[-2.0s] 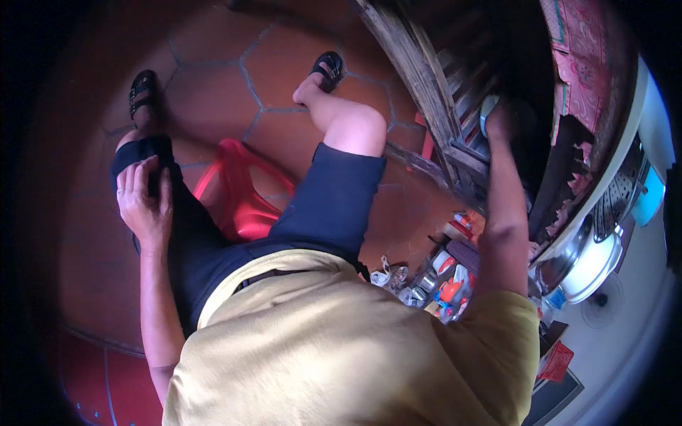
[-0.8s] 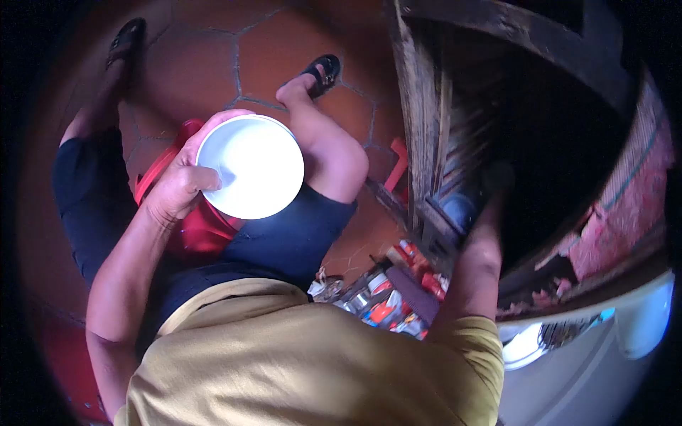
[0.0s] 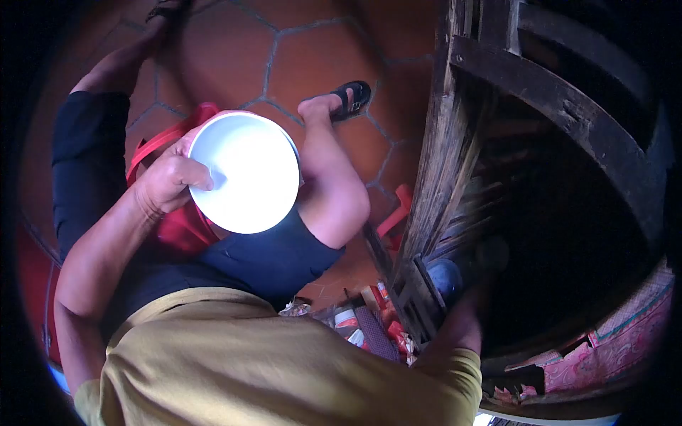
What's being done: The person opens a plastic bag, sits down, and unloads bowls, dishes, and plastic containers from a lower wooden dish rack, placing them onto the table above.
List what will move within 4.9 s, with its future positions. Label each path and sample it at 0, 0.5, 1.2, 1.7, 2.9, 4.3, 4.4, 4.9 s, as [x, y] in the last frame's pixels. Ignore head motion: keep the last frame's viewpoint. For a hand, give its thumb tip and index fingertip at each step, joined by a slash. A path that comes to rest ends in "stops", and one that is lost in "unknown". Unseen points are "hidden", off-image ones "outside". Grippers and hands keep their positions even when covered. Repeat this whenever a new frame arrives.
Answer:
white ceramic bowls with small red flowers: [244, 173] [231, 169] [205, 207] [192, 249] [173, 278] [147, 249] [149, 242] [149, 225]
white bowl with orange flower print: [492, 253] [507, 255] [488, 220] [491, 214] [482, 227] stops
wide white bowl with pink floral print: hidden hidden hidden hidden [371, 391] outside outside outside
left hand: [208, 185]/[250, 129] [192, 183]/[233, 124] [159, 225]/[216, 144] [155, 273]/[199, 203] [150, 299]/[171, 247] [128, 276]/[151, 217] [129, 268]/[149, 212] [129, 257]/[152, 201]
right hand: [503, 246]/[503, 243] [509, 242]/[509, 238] [476, 236]/[474, 231] [496, 223]/[493, 217] [358, 406]/[364, 405] outside outside outside

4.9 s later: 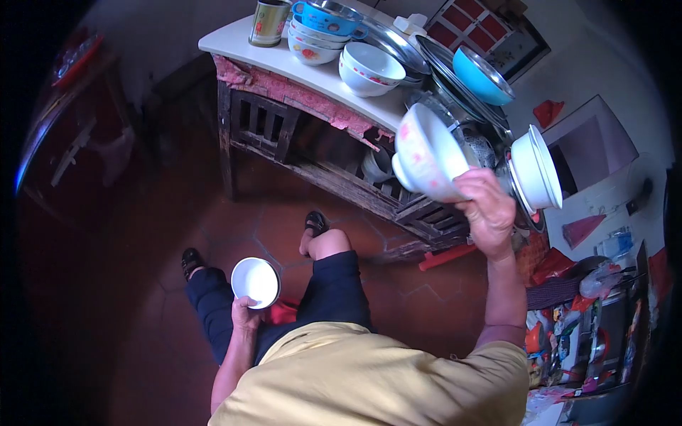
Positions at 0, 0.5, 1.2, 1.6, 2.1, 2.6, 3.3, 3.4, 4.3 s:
white bowl with orange flower print: [376, 166] [376, 166] [376, 166] [376, 166] [376, 166] [371, 167] [379, 171] [377, 170] [388, 36]
wide white bowl with pink floral print: [432, 154] [448, 57] [409, 30] [387, 33] stops
right hand: [453, 201]/[457, 192] [470, 92]/[471, 89] [416, 41]/[422, 42] [398, 42]/[401, 39] [386, 172]/[383, 170] [362, 156]/[371, 155] [379, 161]/[388, 155] [383, 160]/[390, 154] [403, 62]/[407, 50]

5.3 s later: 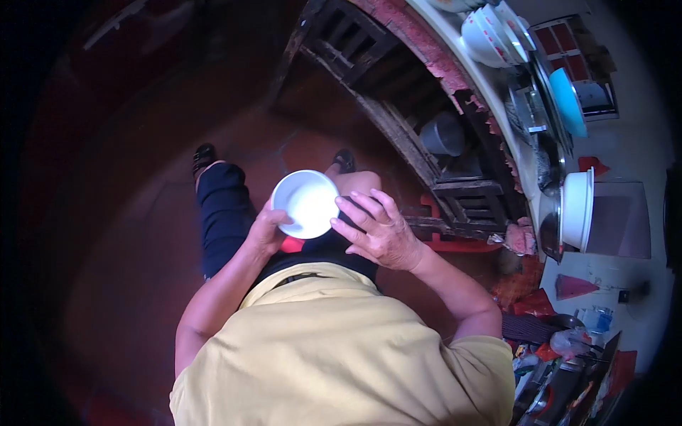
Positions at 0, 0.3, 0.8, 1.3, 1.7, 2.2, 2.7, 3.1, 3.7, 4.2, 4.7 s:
white ceramic bowls with small red flowers: [306, 203] [360, 205] [575, 69] [514, 30] stops
clear plastic tub: hidden hidden hidden hidden hidden hidden hidden hidden [357, 166] [337, 207] [339, 219]
clear plastic tub: hidden hidden hidden hidden hidden hidden hidden hidden [357, 165] [337, 205] [339, 218]
left hand: [289, 221]/[301, 187] [333, 202]/[348, 174] [348, 206]/[356, 184] [263, 224]/[271, 212] [258, 219]/[265, 206] [253, 202]/[263, 193] [256, 185]/[262, 181] [257, 189]/[264, 183] [279, 193]/[292, 182] [297, 199]/[319, 198] [303, 208]/[329, 212]
right hand: [355, 243]/[341, 219] [381, 237]/[380, 227] [563, 108]/[583, 108] [516, 45]/[524, 37] [518, 52]/[532, 39] [455, 147]/[461, 139] [472, 151]/[473, 152] [482, 135]/[484, 134] [385, 196]/[381, 188] [357, 238]/[358, 226] [351, 252]/[351, 237]

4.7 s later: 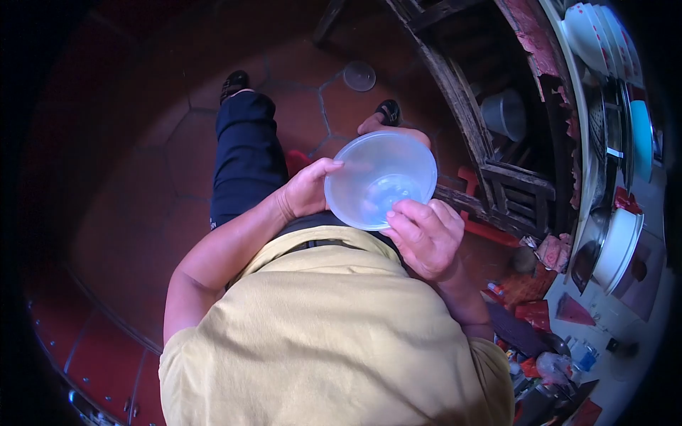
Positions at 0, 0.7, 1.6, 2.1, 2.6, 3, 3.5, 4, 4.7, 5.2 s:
clear plastic tub: [380, 183] [370, 189] [327, 166] [320, 172] [321, 153] [321, 150] [314, 156] [328, 171] [315, 149] [322, 143]
clear plastic tub: [382, 181] [371, 187] [344, 165] [373, 174] [419, 152] [420, 161] [380, 164] [331, 171] [318, 150] [325, 143]
translucent plastic tub: [504, 114] [504, 114] [504, 114] [504, 114] [504, 114] [504, 114] [504, 114] [504, 114] [505, 114] [423, 127]
left hand: [339, 159]/[368, 168] [321, 177]/[365, 158] [285, 142]/[330, 131] [293, 161]/[330, 123] [269, 118]/[322, 120] [276, 116]/[324, 121] [281, 120]/[326, 126] [295, 126]/[330, 134] [277, 121]/[312, 119] [280, 115]/[314, 117]
right hand: [389, 229]/[394, 214] [387, 225]/[394, 211] [387, 174]/[395, 161] [401, 157]/[402, 155] [454, 160]/[452, 160] [467, 167]/[469, 158] [431, 167]/[430, 156] [380, 175]/[386, 151] [512, 132]/[504, 138] [465, 142]/[464, 124]

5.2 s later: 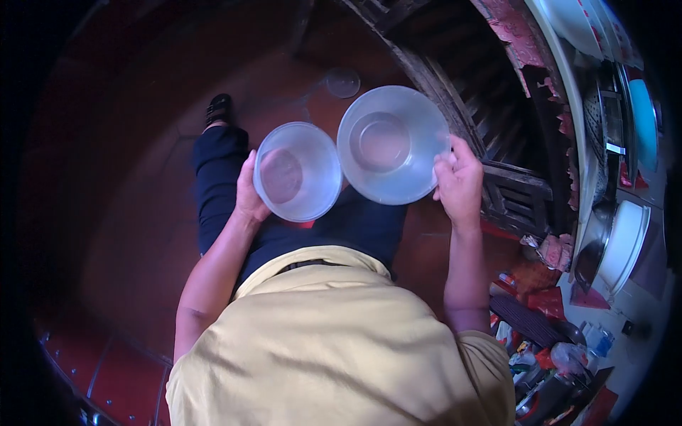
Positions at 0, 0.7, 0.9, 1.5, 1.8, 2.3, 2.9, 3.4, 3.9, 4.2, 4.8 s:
clear plastic tub: [295, 173] [286, 170] [270, 149] [212, 95] [221, 91] [239, 74] [241, 71] [234, 95] [242, 157] [261, 184] [276, 192]
clear plastic tub: [298, 171] [288, 169] [274, 147] [212, 95] [222, 93] [243, 73] [243, 70] [239, 91] [248, 150] [268, 180] [282, 189]
translucent plastic tub: [394, 145] [285, 168] [271, 142] [219, 80] [229, 65] [244, 46] [235, 48] [234, 84] [240, 153] [264, 188] [279, 200]
round clear plastic lid: [343, 82] [343, 82] [343, 82] [343, 82] [343, 82] [345, 82] [328, 73] [264, 67] [208, 173] [235, 230] [307, 183]
left hand: [250, 151]/[284, 146] [241, 148]/[270, 141] [227, 129]/[257, 122] [208, 93]/[225, 90] [213, 80]/[236, 86] [214, 60]/[238, 82] [206, 64]/[229, 64] [206, 85]/[229, 74] [202, 148]/[230, 131] [218, 165]/[249, 151] [244, 162]/[279, 152]
right hand: [440, 157]/[438, 136] [376, 154]/[384, 130] [333, 137]/[357, 88] [312, 78]/[320, 75] [344, 98]/[347, 103] [350, 95]/[349, 103] [346, 92]/[347, 91] [314, 63]/[315, 52] [259, 221]/[225, 217] [259, 273]/[244, 199] [326, 242]/[301, 155]

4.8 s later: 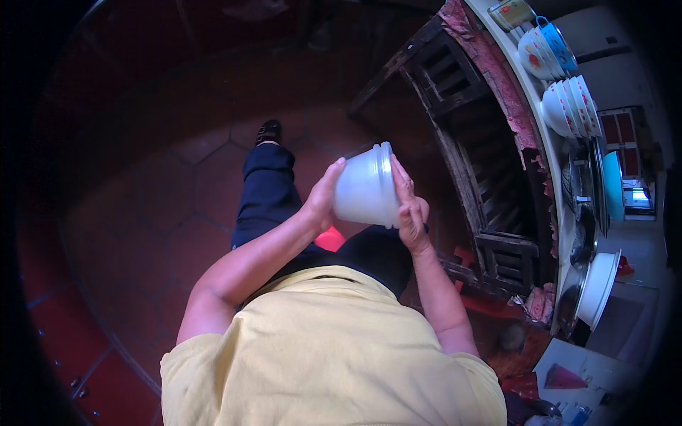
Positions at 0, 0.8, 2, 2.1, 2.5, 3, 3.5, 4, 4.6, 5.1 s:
clear plastic tub: [361, 186] [380, 177] [379, 182] [377, 182] [377, 182] [382, 185] [373, 183] [378, 188] [385, 190] [376, 182]
clear plastic tub: [367, 185] [386, 172] [421, 175] [422, 176] [422, 177] [423, 180] [446, 180] [486, 184] [486, 177] [486, 177]
translucent plastic tub: [373, 185] [390, 167] [432, 172] [433, 172] [434, 173] [433, 176] [456, 179] [492, 182] [490, 177] [490, 177]
round clear plastic lid: [389, 184] [404, 162] [450, 168] [453, 169] [452, 170] [451, 172] [471, 178] [497, 182] [497, 176] [497, 176]
left hand: [341, 160]/[360, 168] [349, 153]/[364, 170] [352, 160]/[365, 167] [349, 159]/[364, 167] [351, 159]/[358, 169] [354, 161]/[363, 170] [345, 160]/[356, 168] [351, 160]/[378, 170] [363, 170]/[365, 175] [364, 165]/[355, 151]
right hand: [405, 213]/[393, 165] [409, 194]/[419, 181] [455, 192]/[460, 191] [458, 193]/[461, 190] [459, 193]/[461, 191] [459, 194]/[461, 192] [475, 192]/[478, 194] [481, 182]/[487, 186] [452, 191]/[448, 187] [439, 181]/[401, 169]

